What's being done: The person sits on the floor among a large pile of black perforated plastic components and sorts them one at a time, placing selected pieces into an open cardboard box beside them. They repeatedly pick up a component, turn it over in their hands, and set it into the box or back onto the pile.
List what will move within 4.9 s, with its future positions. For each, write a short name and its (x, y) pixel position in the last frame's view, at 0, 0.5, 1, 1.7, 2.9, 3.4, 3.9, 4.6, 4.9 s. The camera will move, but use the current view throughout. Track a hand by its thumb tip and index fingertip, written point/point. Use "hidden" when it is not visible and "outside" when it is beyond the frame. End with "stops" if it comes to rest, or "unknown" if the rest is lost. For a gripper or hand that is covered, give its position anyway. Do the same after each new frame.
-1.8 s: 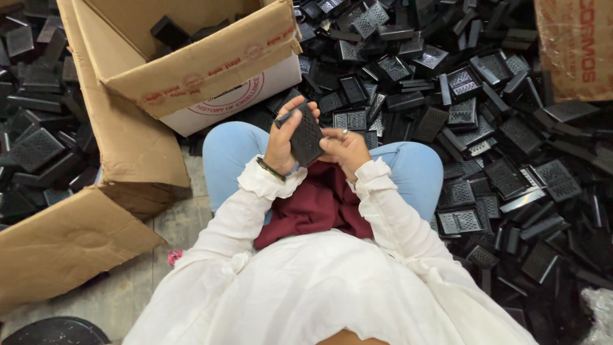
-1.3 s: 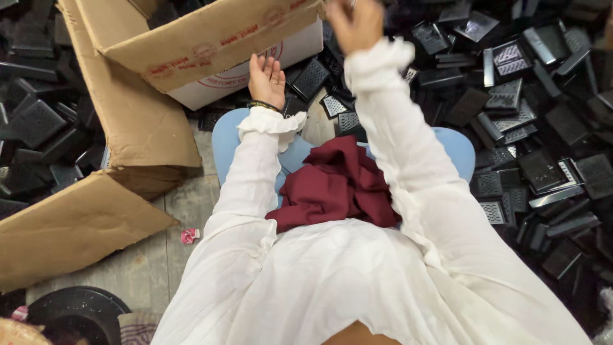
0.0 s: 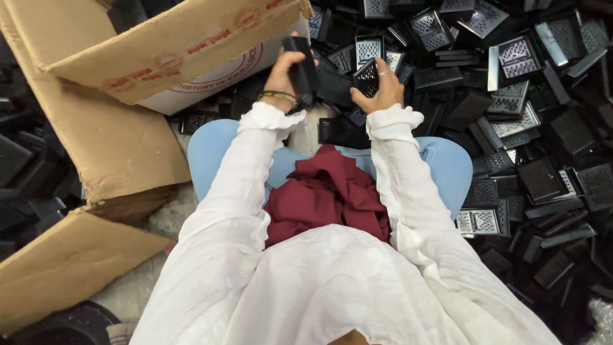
black perforated plastic case: (302, 67) (300, 88) hidden hidden hidden hidden hidden hidden hidden
black perforated plastic piece: (367, 79) (348, 95) (379, 102) (360, 101) (321, 105) (314, 95) hidden hidden hidden
black perforated plastic piece: hidden hidden (306, 117) (302, 78) (312, 104) hidden hidden hidden hidden
black perforated plastic piece: hidden hidden hidden hidden hidden hidden (306, 85) (306, 85) (304, 64)
black perforated plastic piece: hidden hidden hidden hidden hidden hidden hidden (347, 110) (331, 114)
left hand: (297, 50)/(297, 29) (304, 63)/(306, 55) unknown
right hand: (352, 90)/(376, 60) (340, 103)/(354, 84) (391, 78)/(387, 83) (357, 91)/(363, 88) (311, 118)/(320, 97) (336, 102)/(332, 95) (294, 140)/(286, 99) (336, 142)/(337, 132) (324, 129)/(323, 121)

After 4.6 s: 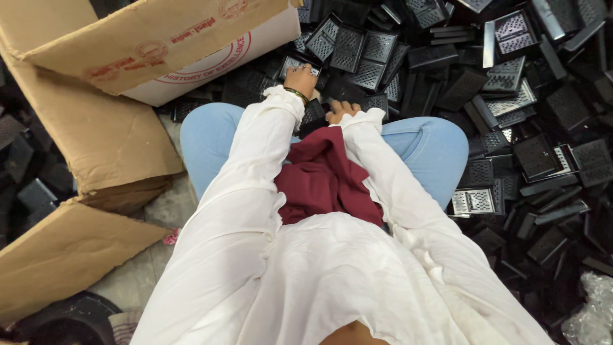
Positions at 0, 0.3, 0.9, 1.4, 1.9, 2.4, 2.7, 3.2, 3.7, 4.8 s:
black perforated plastic piece: (299, 70) (296, 47) (297, 87) (299, 80) (304, 78) (321, 58) hidden hidden hidden hidden
black perforated plastic piece: (342, 94) (325, 99) (307, 79) (313, 74) hidden hidden hidden hidden hidden hidden
black perforated plastic piece: hidden hidden hidden hidden hidden hidden (306, 104) (306, 104) (288, 87) (303, 82)
left hand: (315, 76)/(316, 74) (283, 42)/(273, 20) (292, 57)/(301, 50) (275, 52)/(300, 44) (304, 63)/(308, 42) (321, 85)/(317, 75) unknown
right hand: (331, 127)/(332, 117) (319, 114)/(318, 106) (318, 100)/(312, 68) (309, 93)/(318, 67) (304, 99)/(315, 70) (341, 77)/(342, 65) (347, 58)/(354, 53) (313, 84)/(318, 82) (330, 91)/(330, 81) (302, 101)/(312, 76)

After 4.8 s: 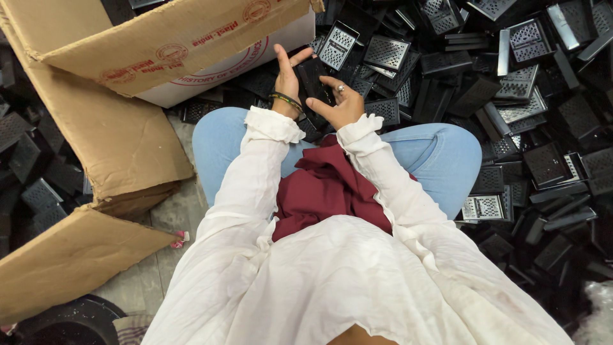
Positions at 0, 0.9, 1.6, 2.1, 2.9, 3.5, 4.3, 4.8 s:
black perforated plastic piece: (311, 84) (310, 72) hidden hidden hidden hidden hidden hidden
black perforated plastic piece: hidden hidden hidden hidden (363, 92) (310, 90) (313, 84) (324, 53)
left hand: (274, 47)/(312, 50) (292, 51)/(303, 31) (238, 40)/(236, 43) (300, 91)/(291, 60) (356, 81)/(334, 43) (259, 54)/(301, 51) (316, 71)/(314, 51) (328, 79)/(323, 67)
right hand: (310, 103)/(320, 78) (333, 78)/(334, 67) (271, 117)/(255, 99) (336, 100)/(341, 86) (352, 98)/(382, 81) (313, 100)/(321, 74) (319, 98)/(324, 74) (349, 70)/(353, 59)

